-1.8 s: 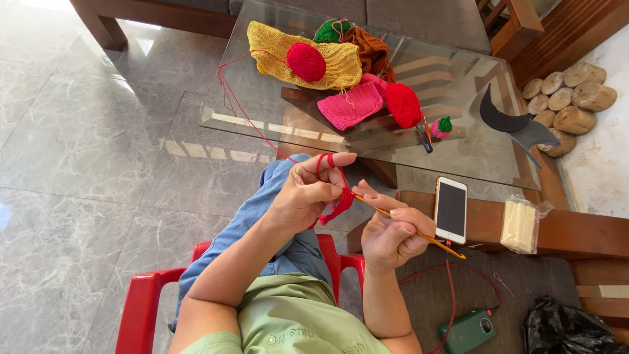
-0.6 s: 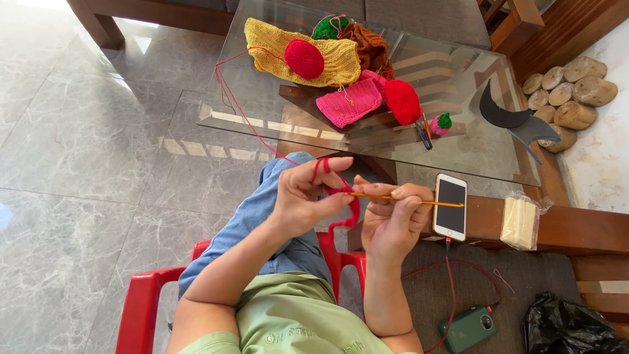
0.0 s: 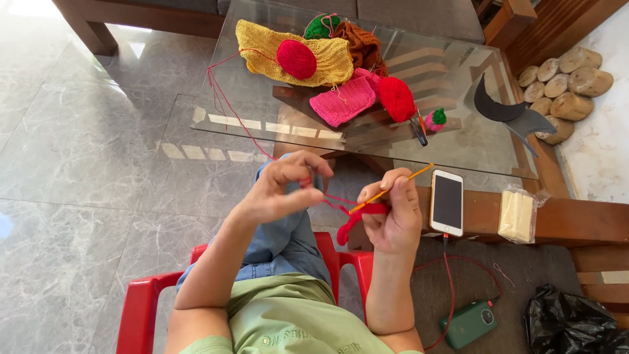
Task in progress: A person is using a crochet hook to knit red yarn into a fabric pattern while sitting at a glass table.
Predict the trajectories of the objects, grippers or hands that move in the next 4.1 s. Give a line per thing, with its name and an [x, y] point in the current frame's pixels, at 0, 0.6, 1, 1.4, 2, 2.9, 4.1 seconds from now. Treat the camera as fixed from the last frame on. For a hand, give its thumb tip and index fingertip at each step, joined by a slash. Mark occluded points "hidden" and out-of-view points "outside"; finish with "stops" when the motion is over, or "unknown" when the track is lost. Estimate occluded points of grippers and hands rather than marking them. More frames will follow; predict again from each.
orange crochet hook: [391, 189] [404, 207] [400, 223] [376, 200] [373, 195] [381, 187] [385, 211]
red yarn crochet piece: [360, 214] [364, 235] [367, 212] [360, 197] [353, 196] [349, 204] [347, 203]
left hand: [322, 193]/[316, 197] [296, 204]/[326, 149] [353, 202]/[321, 128] [357, 196]/[320, 126] [351, 195]/[302, 121] [331, 201]/[318, 133] [325, 191]/[310, 135]
right hand: [405, 181]/[391, 186] [421, 199]/[405, 205] [397, 212]/[385, 211] [383, 205]/[370, 195] [381, 202]/[369, 191] [395, 184]/[382, 183] [381, 205]/[369, 201]

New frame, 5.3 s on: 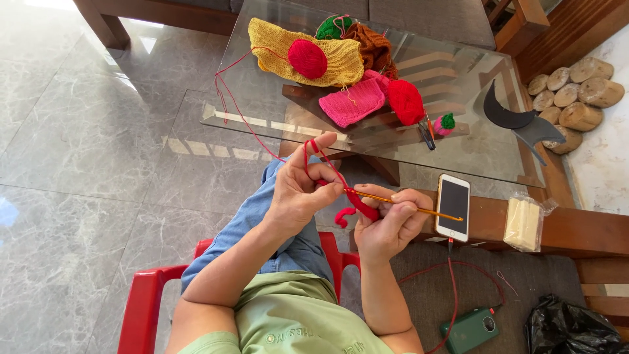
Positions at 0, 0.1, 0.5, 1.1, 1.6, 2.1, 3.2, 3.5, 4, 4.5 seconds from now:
orange crochet hook: [404, 206] [398, 209] [380, 195] [365, 203] [388, 208] [406, 213] [414, 212] [402, 221] [406, 211] [388, 222]
red yarn crochet piece: [359, 204] [357, 203] [359, 192] [350, 195] [346, 200] [342, 210] [386, 230] [375, 237] [377, 226] [367, 214]
left hand: [342, 190]/[330, 134] [343, 190]/[329, 134] [350, 192]/[339, 133] [358, 193]/[339, 135] [343, 189]/[332, 139] [343, 204]/[347, 167] [351, 196]/[348, 178] [338, 182]/[353, 186] [306, 205]/[306, 198] [367, 211]/[340, 130]
right hand: [416, 206]/[402, 203] [405, 206]/[393, 202] [379, 192]/[373, 187] [358, 199]/[359, 192] [389, 209]/[381, 198] [410, 213]/[397, 205] [431, 203]/[414, 206] [420, 215]/[403, 215] [423, 207]/[408, 206] [384, 216]/[380, 207]

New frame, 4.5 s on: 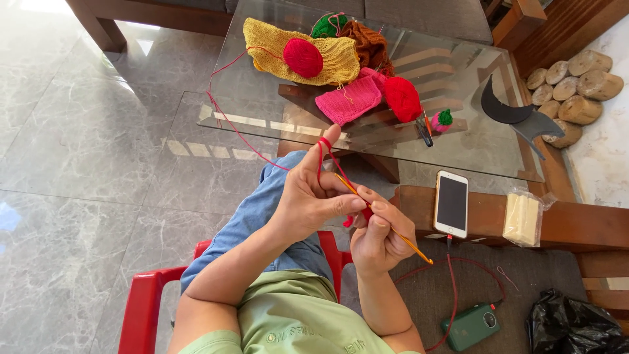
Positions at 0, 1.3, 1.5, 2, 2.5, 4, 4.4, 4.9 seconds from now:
orange crochet hook: [384, 219] [395, 223] [400, 229] [391, 207] [379, 209] [396, 194] [398, 199] [378, 204]
red yarn crochet piece: [364, 211] [341, 203] [335, 211] [353, 210] [363, 203] [359, 206] [357, 204] [355, 194]
left hand: [363, 209]/[335, 128] [341, 197]/[321, 129] [336, 202]/[333, 137] [350, 205]/[334, 143] [362, 197]/[348, 143] [332, 199]/[344, 165] [331, 196]/[340, 163] [340, 185]/[335, 149]
right hand: [380, 213]/[377, 205] [396, 227]/[386, 215] [403, 235]/[392, 221] [404, 213]/[389, 204] [374, 198]/[380, 204] [408, 189]/[394, 189] [398, 193]/[386, 196] [382, 204]/[375, 195]

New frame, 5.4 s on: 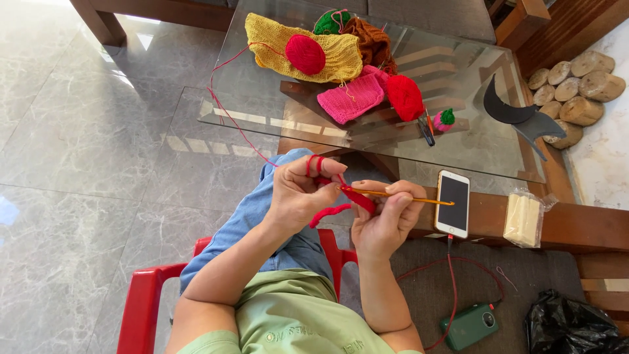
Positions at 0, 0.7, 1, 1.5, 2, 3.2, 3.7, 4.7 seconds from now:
orange crochet hook: [398, 197] [397, 194] [397, 202] [398, 204] [390, 217] [412, 226] [384, 209] [384, 213]
red yarn crochet piece: [358, 200] [375, 207] [378, 212] [377, 217] [368, 210] [343, 216] [359, 209] [347, 201]
left hand: [344, 189]/[341, 166] [340, 187]/[330, 178] [334, 224]/[318, 113] [312, 201]/[300, 177] [365, 203]/[332, 124] [345, 211]/[349, 153] [359, 206]/[343, 138] [343, 192]/[331, 134]
right hand: [412, 198]/[396, 195] [416, 187]/[399, 190] [411, 197]/[395, 199] [417, 197]/[399, 200] [393, 219]/[386, 210] [420, 228]/[403, 219] [392, 212]/[379, 204] [384, 217]/[373, 203]

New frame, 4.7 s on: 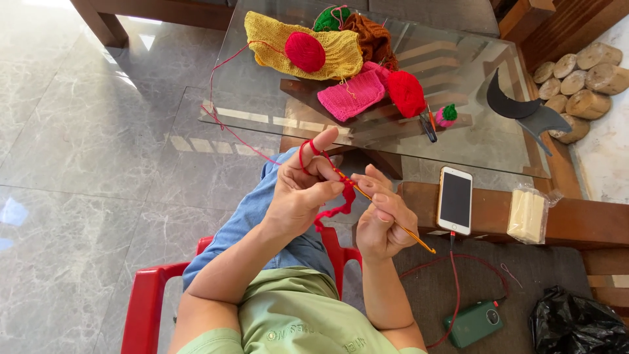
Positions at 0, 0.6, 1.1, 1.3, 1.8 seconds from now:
orange crochet hook: [384, 210] [400, 228] [396, 191] [390, 201] [412, 196]
red yarn crochet piece: [347, 199] [329, 204] [353, 203] [363, 201] [378, 206]
left hand: [343, 190]/[330, 132] [329, 195]/[342, 152] [347, 190]/[346, 158] [362, 193]/[359, 161] [313, 194]/[323, 195]
right hand: [384, 215]/[373, 201] [404, 236]/[391, 220] [415, 193]/[397, 190] [401, 203]/[386, 198] [420, 193]/[404, 192]

